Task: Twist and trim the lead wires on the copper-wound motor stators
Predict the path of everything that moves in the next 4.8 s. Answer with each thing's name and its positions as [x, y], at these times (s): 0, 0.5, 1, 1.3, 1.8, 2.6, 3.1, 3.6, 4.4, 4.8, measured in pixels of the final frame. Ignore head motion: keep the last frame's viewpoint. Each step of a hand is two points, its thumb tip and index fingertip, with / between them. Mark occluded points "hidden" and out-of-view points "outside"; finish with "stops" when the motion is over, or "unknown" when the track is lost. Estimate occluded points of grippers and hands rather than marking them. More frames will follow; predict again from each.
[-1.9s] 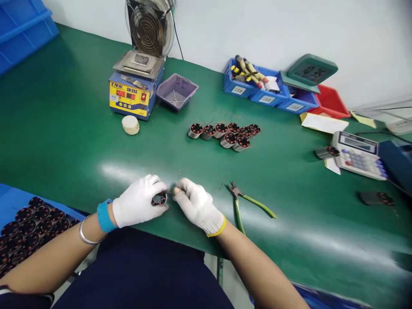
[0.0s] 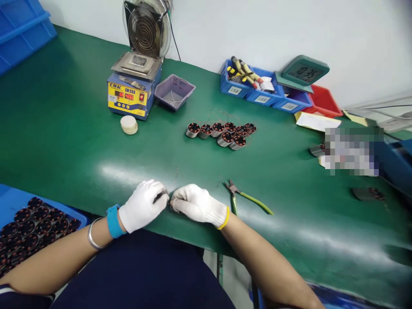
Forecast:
copper-wound motor stator: [160, 198] [160, 205] [159, 201] [159, 200] [156, 204] [168, 213] [164, 210] [160, 206] [164, 195] [164, 195]
left hand: [164, 194]/[163, 201] [167, 203]/[164, 208] [167, 198]/[164, 203] [167, 197]/[166, 200] [163, 192]/[165, 186] [169, 199]/[171, 208] unknown
right hand: [175, 204]/[178, 212] [177, 205]/[177, 213] [192, 208]/[190, 222] [176, 208]/[178, 192] [169, 217]/[165, 204] unknown

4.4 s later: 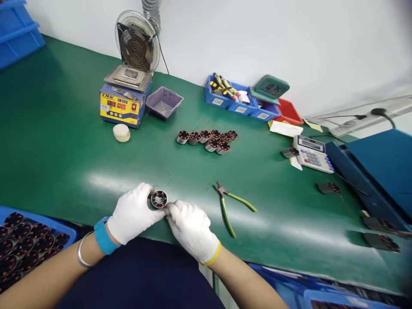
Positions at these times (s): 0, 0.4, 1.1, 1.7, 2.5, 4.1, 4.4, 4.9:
left hand: [161, 206]/[151, 198] [164, 205]/[155, 175] [158, 191]/[160, 194] [158, 189]/[159, 188] [158, 203]/[161, 207] unknown
right hand: [171, 216]/[169, 214] [170, 194]/[171, 176] [169, 203]/[167, 181] [172, 205]/[170, 182] [181, 195]/[177, 188] [171, 228]/[165, 221] [172, 212]/[171, 206] [174, 213]/[170, 213]

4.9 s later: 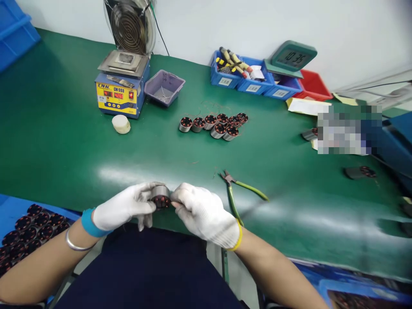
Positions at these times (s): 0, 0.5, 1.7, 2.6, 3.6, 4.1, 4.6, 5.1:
copper-wound motor stator: [161, 197] [159, 214] [160, 194] [161, 194] [163, 198] [162, 199] [160, 200] [166, 199]
left hand: [158, 203]/[165, 190] [147, 193]/[150, 207] [160, 198]/[160, 194] [158, 199]/[160, 198] [161, 203]/[161, 201] [159, 203]/[160, 203] [160, 201]/[158, 178] [156, 218]/[157, 213]
right hand: [176, 203]/[172, 203] [179, 215]/[174, 216] [181, 191]/[182, 193] [177, 181]/[170, 170] [179, 202]/[175, 197] [176, 198]/[173, 196] [172, 201]/[169, 202] [181, 203]/[182, 209]

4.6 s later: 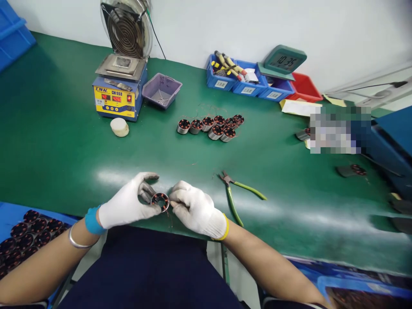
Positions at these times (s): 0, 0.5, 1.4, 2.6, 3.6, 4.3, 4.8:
left hand: [160, 204]/[158, 180] [157, 221]/[158, 216] [167, 211]/[166, 203] [165, 207]/[162, 197] [165, 207]/[154, 200] [131, 208]/[135, 212] [170, 203]/[162, 200]
right hand: [172, 203]/[169, 205] [181, 205]/[183, 211] [178, 203]/[177, 208] [173, 200]/[169, 195] [179, 201]/[176, 201] [154, 215]/[151, 193] [177, 190]/[172, 192]

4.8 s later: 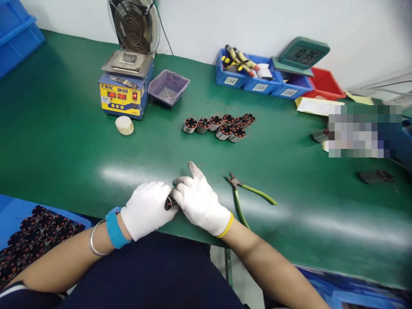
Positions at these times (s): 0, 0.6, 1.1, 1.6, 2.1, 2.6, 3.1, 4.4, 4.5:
copper-wound motor stator: [170, 202] [160, 200] [163, 188] [163, 184] [161, 184] [159, 179] [156, 179] [148, 187] [149, 185]
green-handled wire cutters: [242, 191] [242, 191] [243, 193] [264, 217] [264, 219] [221, 198] [187, 200] [194, 202] [194, 203]
left hand: [175, 205]/[166, 201] [165, 199]/[162, 196] [167, 187]/[165, 186] [169, 185]/[164, 185] [169, 184]/[164, 184] [165, 182]/[161, 181] [161, 180]/[159, 180] [148, 190]/[155, 192] [152, 186]/[155, 189]
right hand: [182, 191]/[177, 193] [223, 197]/[229, 175] [241, 213]/[251, 186] [276, 243]/[284, 194] [287, 235]/[288, 219] [218, 220]/[206, 191] [182, 214]/[174, 201] [195, 212]/[181, 199] [196, 215]/[181, 201]

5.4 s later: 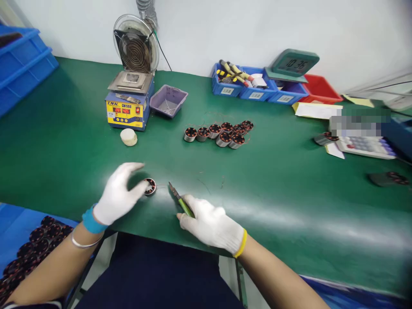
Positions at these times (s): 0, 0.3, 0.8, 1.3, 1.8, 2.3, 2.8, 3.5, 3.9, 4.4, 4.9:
copper-wound motor stator: [149, 186] [148, 188] [264, 169] [354, 176] stops
green-handled wire cutters: [182, 202] [209, 193] [209, 193] [210, 195] [240, 186] stops
copper-wound motor stator: [190, 135] [190, 135] [190, 135] [178, 151] [169, 185] [170, 189] [169, 190] [167, 193] stops
left hand: [146, 179]/[145, 165] [117, 174]/[116, 168] [173, 157]/[161, 129] [185, 158]/[174, 126] [171, 190]/[170, 156] [174, 195]/[171, 160] [173, 197]/[172, 164] [170, 201]/[173, 170] [170, 199]/[173, 185] [175, 198]/[171, 198] [173, 200]/[172, 195]
right hand: [178, 217]/[184, 214] [154, 211]/[159, 180] [262, 171]/[273, 160] [193, 218]/[190, 203] [172, 202]/[164, 203] [182, 191]/[183, 199] [188, 182]/[188, 187] [201, 173]/[199, 176] [180, 192]/[180, 197] [181, 194]/[180, 191] [185, 192]/[185, 198]

